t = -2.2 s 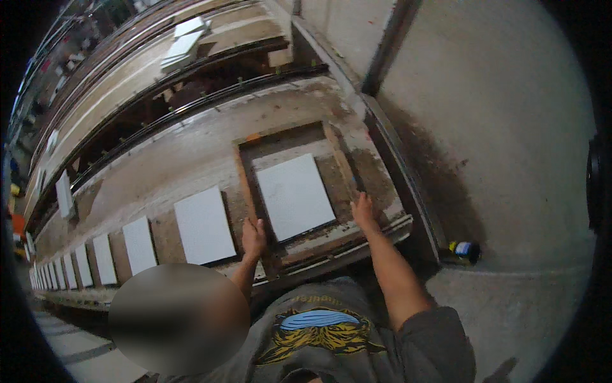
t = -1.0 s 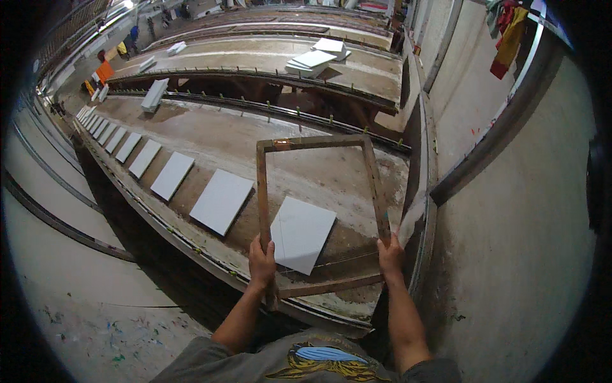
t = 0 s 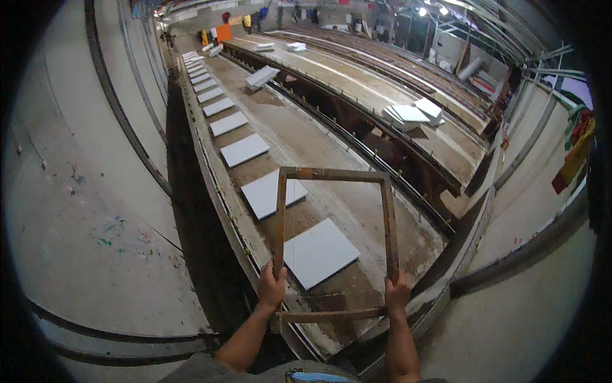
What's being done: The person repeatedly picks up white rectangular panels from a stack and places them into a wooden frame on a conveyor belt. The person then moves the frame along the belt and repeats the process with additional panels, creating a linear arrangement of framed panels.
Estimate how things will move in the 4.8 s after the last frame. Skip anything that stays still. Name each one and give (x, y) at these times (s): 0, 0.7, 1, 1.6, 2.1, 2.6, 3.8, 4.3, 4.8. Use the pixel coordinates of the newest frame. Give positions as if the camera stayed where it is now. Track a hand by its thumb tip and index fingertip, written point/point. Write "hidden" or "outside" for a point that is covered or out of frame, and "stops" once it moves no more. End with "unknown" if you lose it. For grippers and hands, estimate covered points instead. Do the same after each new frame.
wooden frame: (336, 244) (305, 243) (304, 246) (318, 231) (337, 222) (350, 212) (366, 199) (368, 198) (374, 195)
left hand: (284, 268)/(272, 259) (271, 286)/(255, 283) (272, 292)/(255, 290) (296, 285)/(278, 288) (320, 273)/(301, 279) (336, 263)/(319, 266) (363, 246)/(347, 252) (369, 245)/(354, 254) (381, 238)/(367, 247)
right hand: (388, 279)/(396, 271) (368, 257)/(371, 249) (369, 249)/(374, 243) (376, 223)/(379, 217) (392, 213)/(394, 208) (399, 202)/(400, 197) (408, 182)/(408, 178) (407, 180)/(405, 173) (406, 176)/(404, 171)

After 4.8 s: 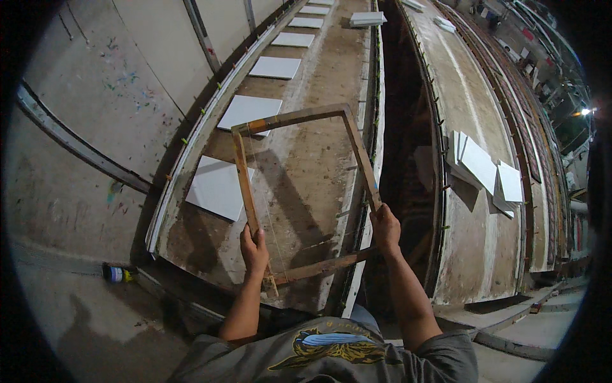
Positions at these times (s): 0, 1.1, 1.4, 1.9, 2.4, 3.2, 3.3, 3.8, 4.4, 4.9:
wooden frame: (306, 191) (295, 219) (308, 227) (305, 241) (277, 251) (270, 244) (272, 246) (280, 243) stops
left hand: (261, 231)/(248, 225) (266, 268)/(252, 267) (276, 280)/(260, 281) (279, 293)/(268, 294) (270, 299)/(257, 301) (274, 290)/(263, 294) (275, 294)/(264, 299) (281, 292)/(271, 296) (288, 290)/(275, 295) (288, 290)/(279, 296)
right hand: (373, 214)/(379, 207) (364, 207)/(366, 202) (376, 208)/(378, 206) (367, 208)/(368, 205) (334, 206)/(334, 201) (315, 200)/(314, 196) (314, 203)/(312, 200) (321, 202)/(317, 199) stops

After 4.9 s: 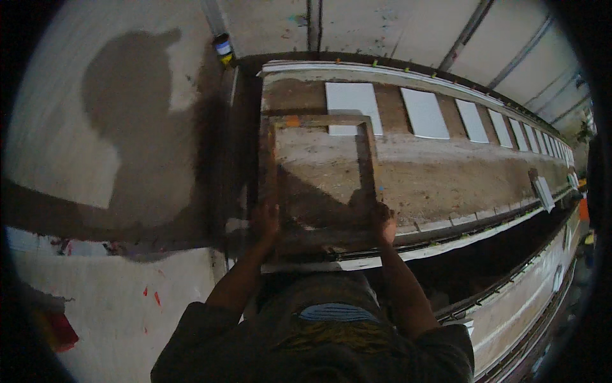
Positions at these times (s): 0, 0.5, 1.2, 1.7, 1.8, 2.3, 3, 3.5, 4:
white rectangular panel: (545, 192) (545, 192) (545, 192) (545, 192) (545, 192) (545, 192) (546, 191) (548, 175) (507, 150)
white rectangular panel: hidden hidden hidden hidden hidden hidden (543, 192) (544, 180) (507, 173)
left hand: (278, 207)/(268, 201) (347, 196)/(337, 182) (461, 193)/(458, 183) (491, 189)/(489, 181) (498, 191)/(496, 183) (522, 200)/(520, 192) (531, 203)/(530, 198) (521, 182)/(518, 180) (489, 143)/(476, 139)
right hand: (375, 213)/(379, 208) (379, 205)/(387, 197) (461, 192)/(467, 191) (493, 180)/(495, 180) (498, 181)/(501, 182) (526, 194)/(527, 200) (540, 203)/(538, 208) (544, 195)/(543, 196) (516, 171)/(514, 165)

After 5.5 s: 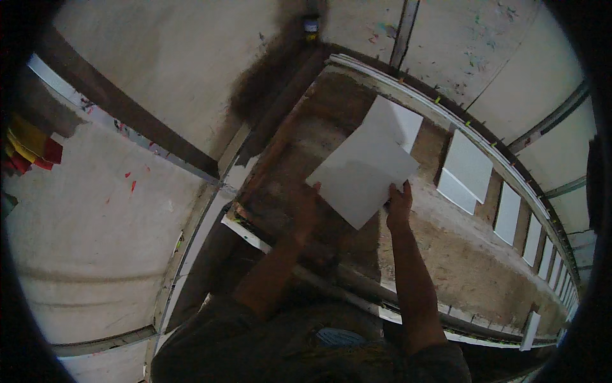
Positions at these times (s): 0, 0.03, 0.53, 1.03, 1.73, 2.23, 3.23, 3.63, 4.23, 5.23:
wooden frame: (304, 182) (304, 182) (304, 182) (304, 182) (304, 182) (304, 182) (304, 182) (304, 182) (318, 177) (384, 196)
white rectangular panel: (361, 175) (355, 174) (314, 177) (316, 175) (314, 180) (312, 183) (310, 180) (314, 184) (309, 180) (309, 180)
left hand: (320, 182)/(313, 176) (311, 179)/(303, 173) (287, 182)/(283, 170) (293, 174)/(293, 163) (297, 178)/(297, 172) (293, 179)/(295, 171) (290, 196)/(304, 170) (287, 200)/(306, 172) (277, 173)/(270, 158) (336, 176)/(330, 168)
right hand: (393, 185)/(399, 176) (388, 184)/(394, 175) (342, 190)/(355, 176) (345, 196)/(360, 188) (340, 197)/(353, 193) (337, 200)/(350, 196) (326, 199)/(341, 187) (325, 201)/(342, 188) (350, 231)/(369, 232) (416, 249)/(422, 247)

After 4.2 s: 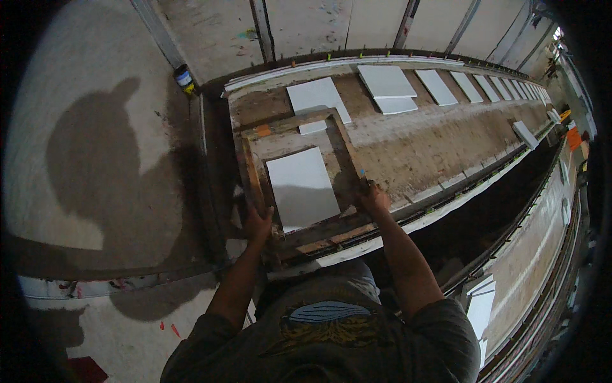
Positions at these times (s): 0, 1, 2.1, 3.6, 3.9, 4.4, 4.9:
wooden frame: (304, 180) (364, 146) (389, 155) stops
white rectangular panel: (387, 81) (387, 81) (387, 81) (387, 81) (387, 81) (376, 88) (396, 78)
left hand: (270, 208)/(252, 203) (320, 164)/(308, 164) (354, 180)/(342, 184) (356, 182)/(344, 177) (346, 171)/(331, 168) (360, 157)/(348, 154) (389, 120)/(382, 122)
right hand: (358, 195)/(369, 183) (409, 161)/(411, 157) (425, 170)/(426, 165) (428, 170)/(430, 165) (424, 139)/(428, 139) (397, 101)/(401, 104) (415, 111)/(418, 112)

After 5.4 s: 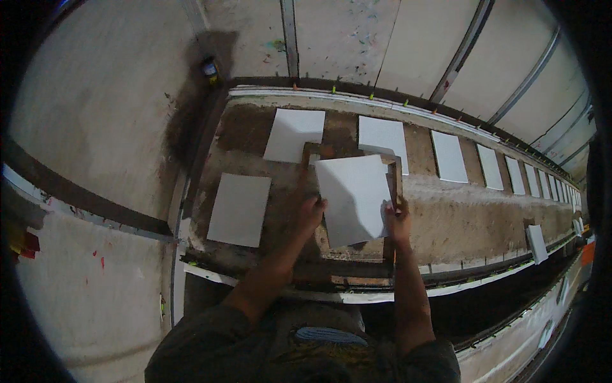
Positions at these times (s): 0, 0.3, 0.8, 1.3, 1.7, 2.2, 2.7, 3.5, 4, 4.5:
wooden frame: (348, 211) (348, 211) (348, 211) (348, 211) (348, 211) (348, 211) (348, 211) (350, 216) (350, 212) (384, 189)
white rectangular panel: (355, 199) (347, 209) (346, 218) stops
left hand: (325, 202)/(323, 203) (319, 208)/(315, 204) (322, 220)/(316, 218) (322, 223)/(315, 222) (318, 225)/(313, 225) (328, 232)/(322, 207) (316, 235)/(321, 201) (304, 230)/(291, 214) (301, 224)/(294, 220) (333, 204)/(325, 199)
right hand: (387, 207)/(397, 195) (379, 220)/(383, 213) (370, 233)/(377, 226) (368, 236)/(377, 229) (367, 236)/(377, 228) (363, 231)/(379, 216) (356, 223)/(366, 206) (389, 245)/(405, 236) (393, 246)/(401, 241) (428, 226)/(431, 223)

